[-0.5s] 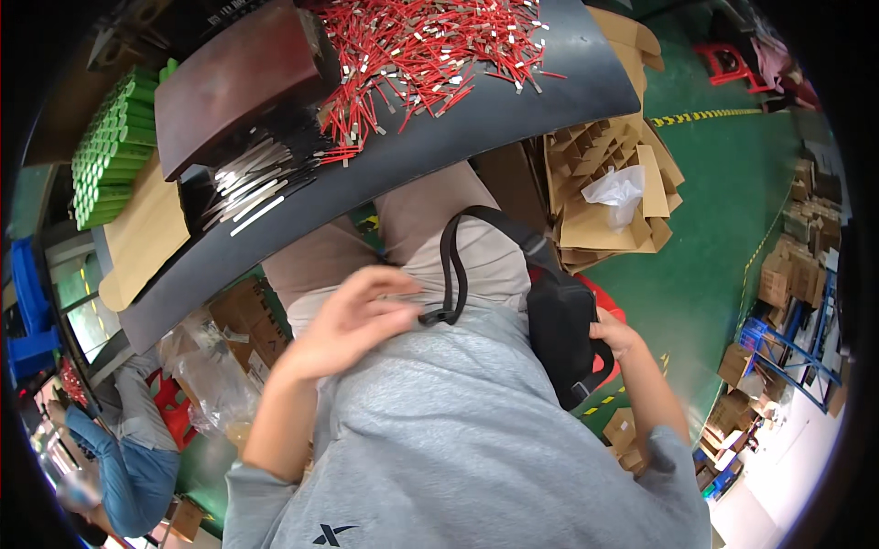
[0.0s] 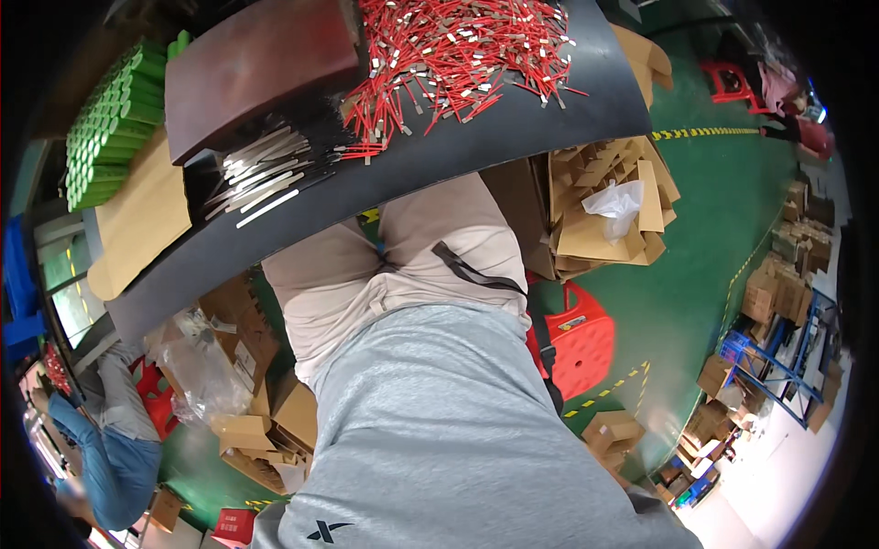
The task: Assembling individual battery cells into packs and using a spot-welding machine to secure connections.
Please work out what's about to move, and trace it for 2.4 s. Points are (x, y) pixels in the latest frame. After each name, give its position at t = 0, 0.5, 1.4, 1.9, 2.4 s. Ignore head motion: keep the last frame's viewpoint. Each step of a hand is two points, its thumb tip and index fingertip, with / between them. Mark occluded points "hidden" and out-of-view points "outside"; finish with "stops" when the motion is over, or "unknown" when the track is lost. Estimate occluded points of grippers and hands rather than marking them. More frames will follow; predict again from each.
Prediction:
black waist bag with strap: (552, 393) (576, 368) (574, 343) (588, 350) (591, 371)
left hand: (302, 379)/(307, 381) (317, 396)/(315, 394) (553, 263)/(565, 261) (520, 323)/(508, 303) (539, 344)/(558, 347)
right hand: (551, 417)/(542, 403) (581, 390)/(571, 379) (591, 364)/(576, 332) (591, 356)/(577, 332) (591, 368)/(590, 360)

